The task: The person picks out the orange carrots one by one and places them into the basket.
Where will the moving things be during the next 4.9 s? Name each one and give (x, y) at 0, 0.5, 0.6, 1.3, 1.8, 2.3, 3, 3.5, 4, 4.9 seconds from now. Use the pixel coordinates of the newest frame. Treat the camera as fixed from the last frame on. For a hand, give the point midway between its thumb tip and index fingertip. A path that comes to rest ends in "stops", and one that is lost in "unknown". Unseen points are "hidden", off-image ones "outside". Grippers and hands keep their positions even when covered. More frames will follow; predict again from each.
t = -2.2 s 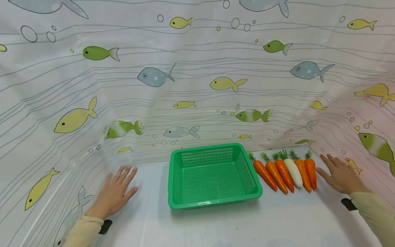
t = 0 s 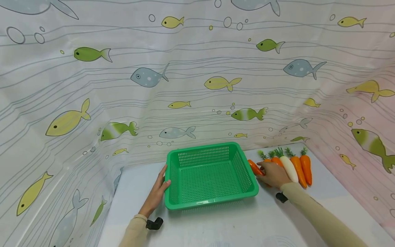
orange carrot: (257, 169) (256, 169) (256, 168) (260, 165) (259, 162) (252, 157) (241, 150) (226, 156) (213, 162) (198, 175)
right hand: (254, 171) (252, 169) (252, 168) (257, 162) (256, 159) (250, 153) (238, 147) (223, 152) (209, 159) (194, 173)

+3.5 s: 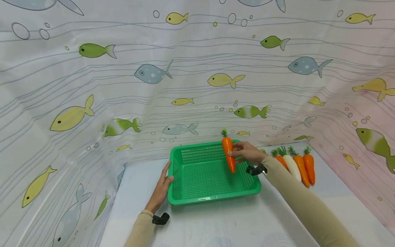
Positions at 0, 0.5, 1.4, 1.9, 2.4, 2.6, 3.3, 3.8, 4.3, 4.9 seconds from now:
orange carrot: (229, 154) (215, 160) (200, 172) (194, 176) (191, 179) (190, 179) (187, 179) (187, 180) stops
right hand: (226, 150) (211, 156) (197, 170) (190, 174) (188, 177) (186, 177) (185, 176) (184, 174) (181, 177) (181, 178)

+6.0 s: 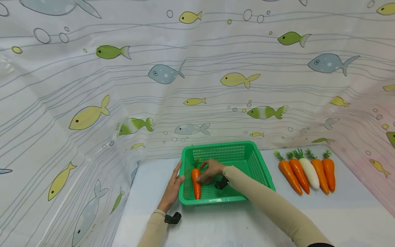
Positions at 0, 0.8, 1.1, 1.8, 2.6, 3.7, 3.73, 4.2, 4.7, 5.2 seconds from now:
orange carrot: (289, 176) (289, 176) (289, 176) (289, 176) (290, 177) (291, 175) (291, 175) (289, 168) (283, 159) (271, 154)
right hand: (195, 175) (233, 150) (257, 146) (288, 158) (282, 168) (282, 168) (282, 168) (282, 160) (277, 149) (267, 144)

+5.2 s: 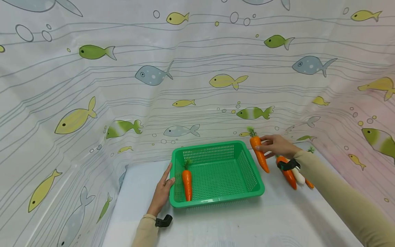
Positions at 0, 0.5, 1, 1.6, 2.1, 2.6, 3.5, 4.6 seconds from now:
orange carrot: (259, 153) (249, 152) (231, 156) (216, 161) (210, 170) (208, 177) (203, 180) (199, 182)
right hand: (255, 144) (244, 143) (225, 148) (211, 154) (205, 162) (203, 170) (198, 173) (193, 179)

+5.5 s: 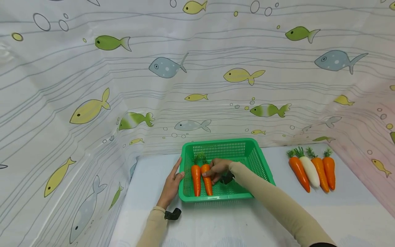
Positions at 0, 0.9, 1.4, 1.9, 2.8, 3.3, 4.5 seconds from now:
orange carrot: (299, 173) (299, 173) (299, 173) (299, 173) (299, 173) (307, 176) (300, 176)
right hand: (203, 176) (210, 168) (232, 149) (262, 146) (291, 162) (296, 166) (291, 170)

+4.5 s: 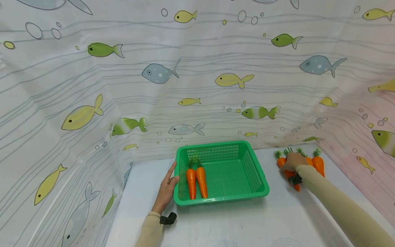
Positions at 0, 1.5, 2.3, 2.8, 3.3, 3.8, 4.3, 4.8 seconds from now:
orange carrot: (288, 173) (274, 166) (267, 158) (258, 156) (249, 156) (240, 158) (229, 162) (222, 167)
right hand: (283, 170) (270, 158) (265, 149) (256, 147) (246, 147) (237, 151) (227, 155) (220, 160)

